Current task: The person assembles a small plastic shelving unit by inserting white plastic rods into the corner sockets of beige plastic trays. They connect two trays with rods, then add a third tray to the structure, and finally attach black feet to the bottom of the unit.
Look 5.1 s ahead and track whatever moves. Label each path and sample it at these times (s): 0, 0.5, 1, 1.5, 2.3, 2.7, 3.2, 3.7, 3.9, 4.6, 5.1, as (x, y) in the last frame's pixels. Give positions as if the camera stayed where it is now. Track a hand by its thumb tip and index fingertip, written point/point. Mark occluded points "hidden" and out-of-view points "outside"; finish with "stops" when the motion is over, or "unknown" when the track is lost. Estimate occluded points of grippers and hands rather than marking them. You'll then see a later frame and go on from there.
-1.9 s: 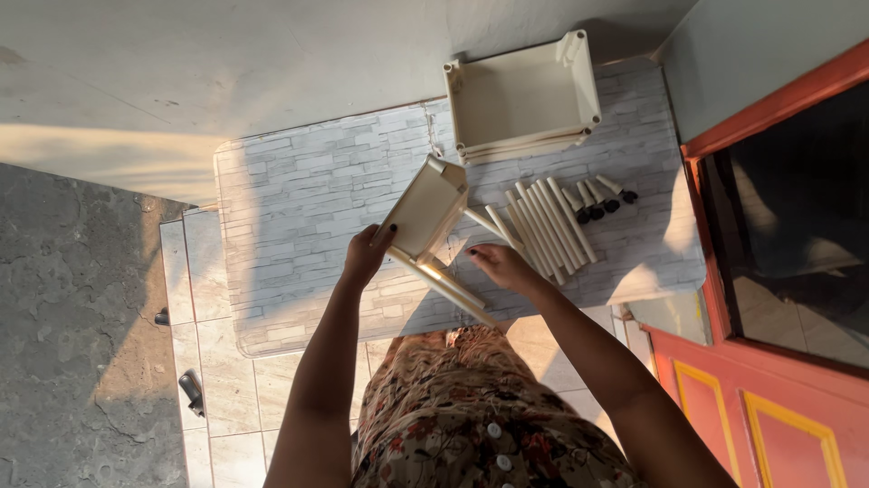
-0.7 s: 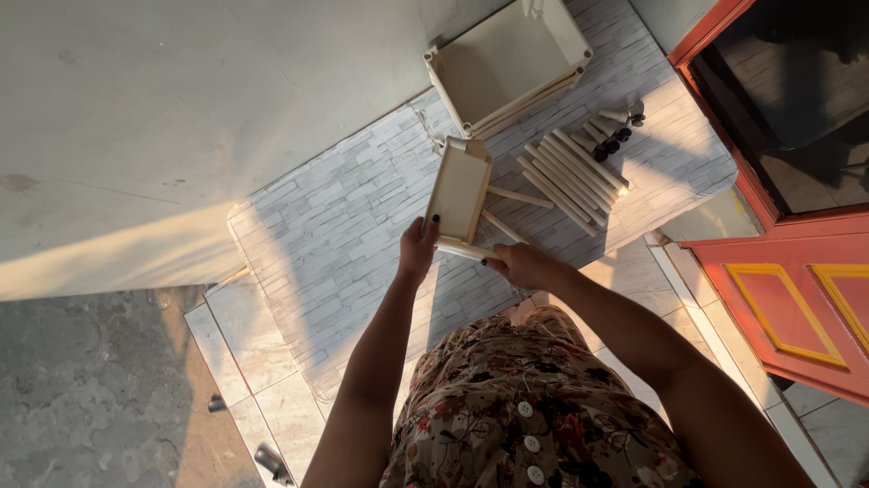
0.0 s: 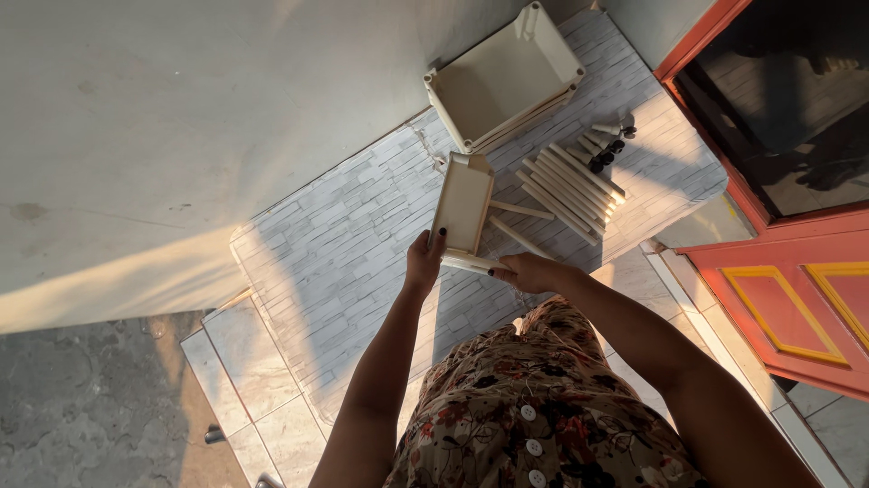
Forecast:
beige plastic tray: (463, 205) (464, 206) (464, 203) (467, 209) (455, 224) (447, 211) (440, 210) (437, 227) (425, 235) (467, 236) (485, 252)
white plastic rod: (482, 266) (482, 265) (486, 263) (498, 263) (500, 270) (499, 263) (488, 258) (475, 275) (456, 282) (517, 276) (532, 280)
white plastic rod: (468, 268) (469, 269) (475, 270) (503, 280) (492, 281) (492, 274) (491, 267) (486, 291) (480, 302) (520, 300) (533, 312)
white plastic rod: (521, 210) (521, 210) (521, 210) (528, 214) (513, 210) (508, 204) (509, 209) (512, 236) (506, 244) (531, 243) (540, 260)
white plastic rod: (520, 239) (520, 239) (520, 239) (520, 239) (520, 239) (520, 239) (539, 234) (549, 251) (555, 253) (568, 233) (577, 227)
left hand: (442, 231)/(441, 250) (443, 231)/(443, 250) (444, 229)/(443, 249) (447, 236)/(448, 253) (444, 253)/(446, 273) (428, 236)/(432, 244) (407, 247)/(417, 254) (393, 260)/(410, 266) (378, 270)/(395, 266) (429, 264)/(439, 281) (462, 272)/(472, 273)
right hand: (494, 274)/(501, 277) (495, 274)/(503, 277) (498, 271)/(496, 258) (505, 262)/(498, 272) (508, 271)/(499, 262) (544, 220)/(542, 222) (549, 251)/(547, 244) (567, 257)/(566, 257) (575, 262)/(575, 261) (584, 229)/(582, 225) (573, 285)/(574, 271)

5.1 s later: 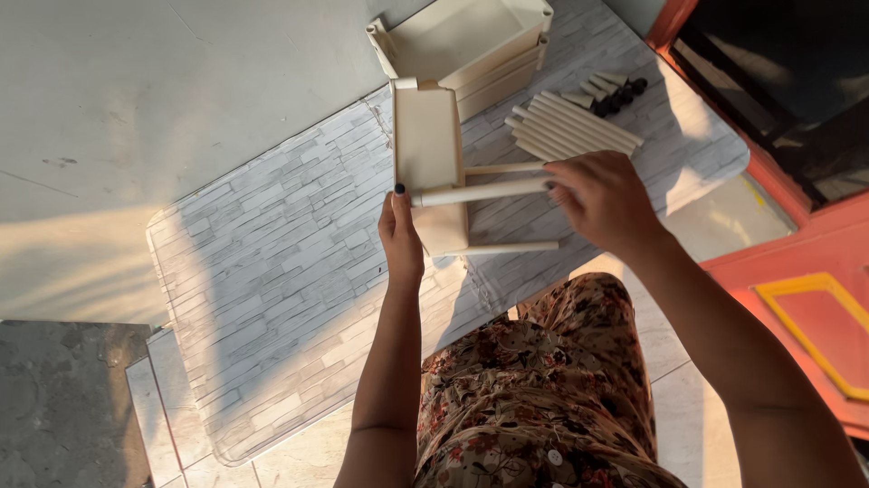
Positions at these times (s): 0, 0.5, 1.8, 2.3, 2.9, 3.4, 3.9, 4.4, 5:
beige plastic tray: (429, 163) (437, 165) (440, 165) (440, 159) (445, 152) (443, 151) (443, 154) (443, 160) (445, 171)
white plastic rod: (496, 190) (500, 210) (502, 215) (575, 166) (571, 155) (564, 156) (564, 153) (573, 164) (573, 164)
white plastic rod: (505, 248) (508, 257) (508, 251) (518, 244) (521, 233) (516, 228) (518, 229) (509, 252) (511, 260)
white plastic rod: (505, 168) (506, 176) (514, 169) (513, 165) (516, 153) (513, 149) (514, 152) (517, 161) (519, 180)
left hand: (398, 191)/(416, 198) (415, 171)/(423, 184) (420, 180)/(436, 198) (422, 164)/(406, 158) (460, 170)/(435, 145) (457, 172)/(435, 149) (457, 172)/(435, 149) (449, 204)/(399, 176) (443, 232)/(441, 246)
right hand: (553, 184)/(551, 167) (531, 200)/(537, 185) (527, 214)/(548, 210) (597, 186)/(601, 179) (595, 181)/(592, 165) (596, 174)/(591, 162) (588, 182)/(586, 168) (530, 255)/(530, 246) (559, 264)/(542, 250)

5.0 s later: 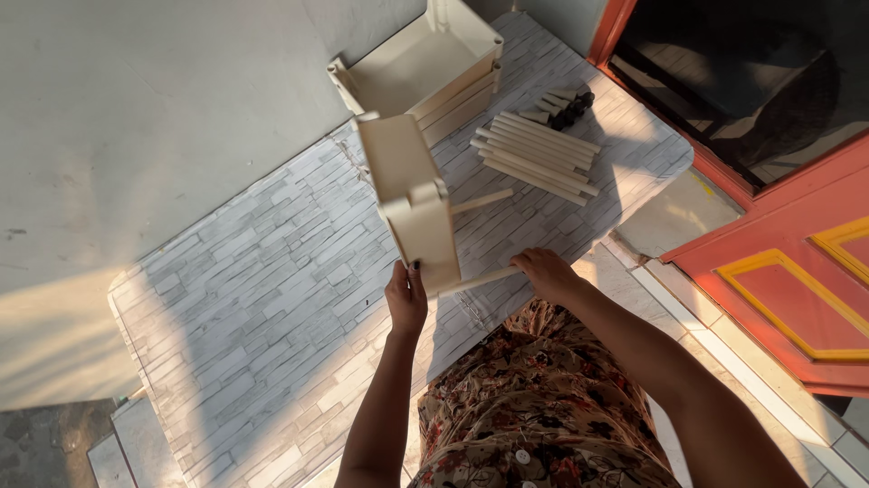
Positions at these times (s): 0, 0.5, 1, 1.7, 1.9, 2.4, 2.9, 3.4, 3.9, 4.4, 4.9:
beige plastic tray: (409, 201) (390, 220) (408, 216) (422, 207) (422, 205) (423, 206) (423, 206) (421, 206) (420, 201) stops
white plastic rod: (486, 279) (487, 282) (500, 267) (496, 262) (489, 265) (485, 272) (484, 271) (488, 264) (487, 262) (489, 257) (519, 192)
white plastic rod: (482, 201) (479, 250) (487, 263) (496, 280) (484, 283) (474, 287) (478, 286) (480, 282) (479, 279) (483, 274) (497, 263)
left hand: (414, 261)/(414, 276) (377, 225)/(389, 245) (390, 205)/(398, 228) (412, 218)/(404, 203) (423, 249)/(418, 246) (425, 251)/(434, 265) (424, 252)/(434, 266) (425, 252)/(436, 266) (427, 250)/(437, 261) (430, 245)/(437, 261) (422, 243)/(431, 255)
right hand: (533, 277)/(514, 265) (546, 272)/(513, 262) (568, 253)/(532, 245) (529, 263)/(520, 243) (510, 268)/(508, 246) (501, 275)/(520, 269) (503, 272)/(515, 276) (500, 265)/(523, 252) (502, 264)/(517, 255) (504, 258)/(515, 251) (539, 206)/(532, 191)

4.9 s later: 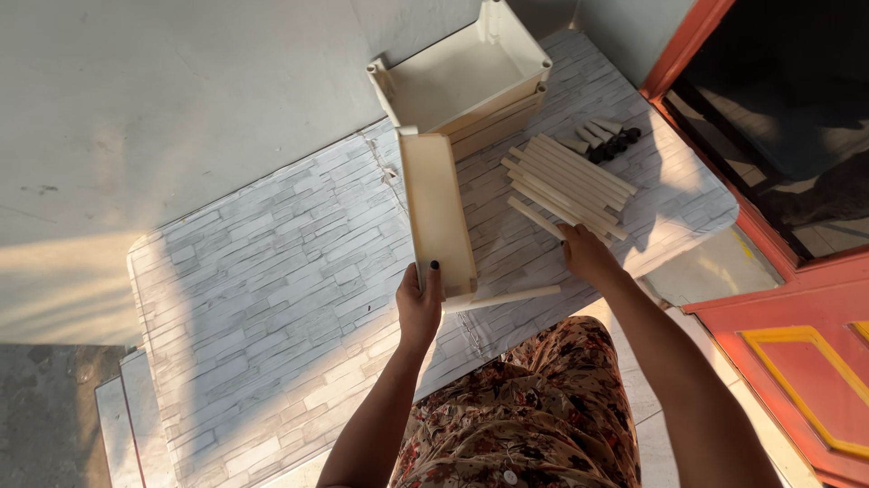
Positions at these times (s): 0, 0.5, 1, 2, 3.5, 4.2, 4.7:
beige plastic tray: (437, 216) (434, 217) (430, 218) (434, 234) (426, 230) (412, 226) (418, 227)
white plastic rod: (546, 224) (542, 216) (498, 332) stops
white plastic rod: (505, 298) (507, 299) (493, 298) (516, 290) (515, 280) stops
left hand: (433, 264)/(440, 276) (432, 265)/(438, 280) (397, 276)/(425, 280) (430, 265)/(438, 267) (421, 258)/(431, 255) (416, 256)/(424, 266) (414, 256)/(424, 255)
right hand: (563, 242)/(560, 225) (554, 235)/(554, 217) (507, 305)/(504, 293) (515, 299)/(517, 285) (499, 288)/(521, 278) (494, 282)/(501, 269) (488, 288)/(512, 275)

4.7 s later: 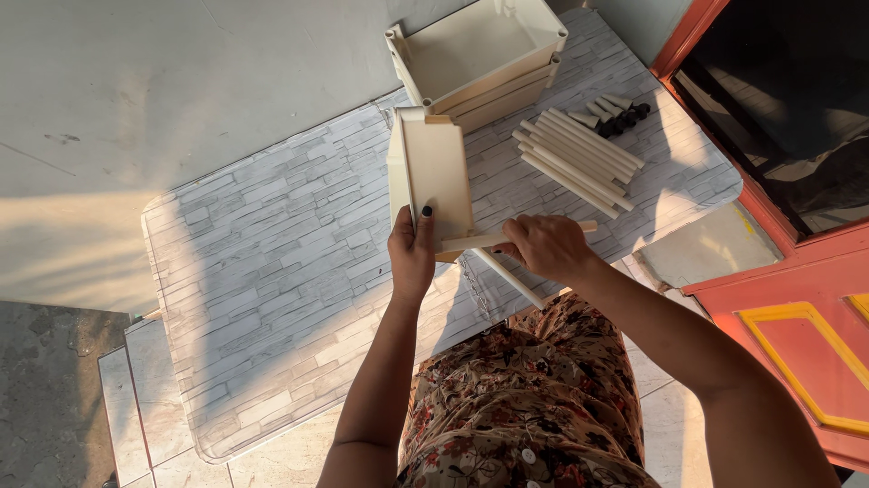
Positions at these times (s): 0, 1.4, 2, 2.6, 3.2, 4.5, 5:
beige plastic tray: (430, 183) (434, 186) (433, 179) (433, 185) (427, 179) (405, 177) (374, 190)
white plastic rod: (516, 236) (500, 252) (510, 244) (505, 251) (506, 244) (512, 231) (489, 236)
left hand: (426, 210)/(435, 211) (424, 215)/(432, 214) (422, 207)/(431, 212) (427, 218)/(437, 216) (414, 209)/(424, 211) (401, 208)/(411, 211) (386, 221)/(391, 224)
right hand: (495, 245)/(516, 236) (504, 252)/(519, 271) (502, 252)/(522, 242) (508, 252)/(518, 271) (498, 255)/(513, 245) (516, 241)/(514, 225) (501, 258)/(503, 231)

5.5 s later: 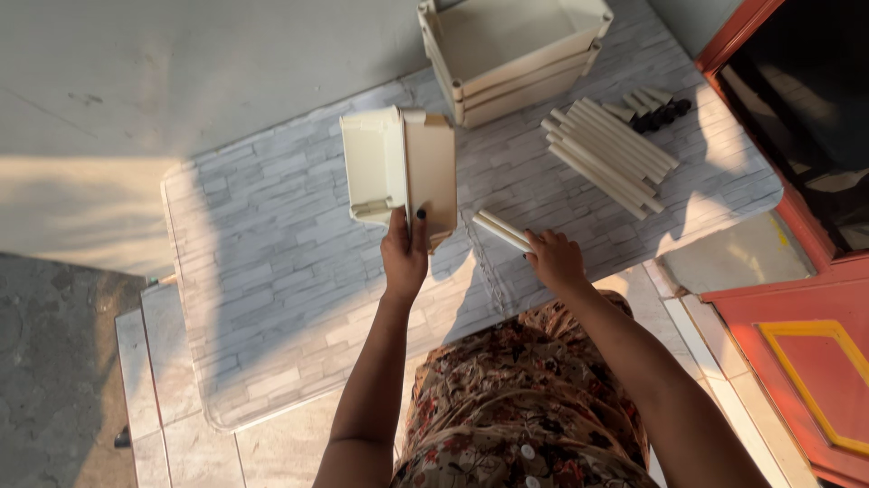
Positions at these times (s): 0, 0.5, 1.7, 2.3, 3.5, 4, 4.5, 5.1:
beige plastic tray: (399, 176) (418, 173) (359, 177) (361, 168) (335, 129) (339, 120) stops
white plastic rod: (505, 236) (554, 185) (571, 183) stops
white plastic rod: (512, 230) (560, 182) (576, 175) stops
left hand: (420, 213)/(417, 206) (440, 229)/(433, 224) (318, 239)/(318, 226) (384, 241)/(379, 253) (385, 196)/(360, 176) (408, 218)/(388, 199) stops
right hand: (528, 256)/(528, 232) (571, 209)/(577, 190) (485, 247)/(483, 235) (482, 247)/(490, 217) (476, 253)/(485, 223) (486, 225)/(492, 212) (558, 64)/(558, 74) (533, 49)/(566, 40)

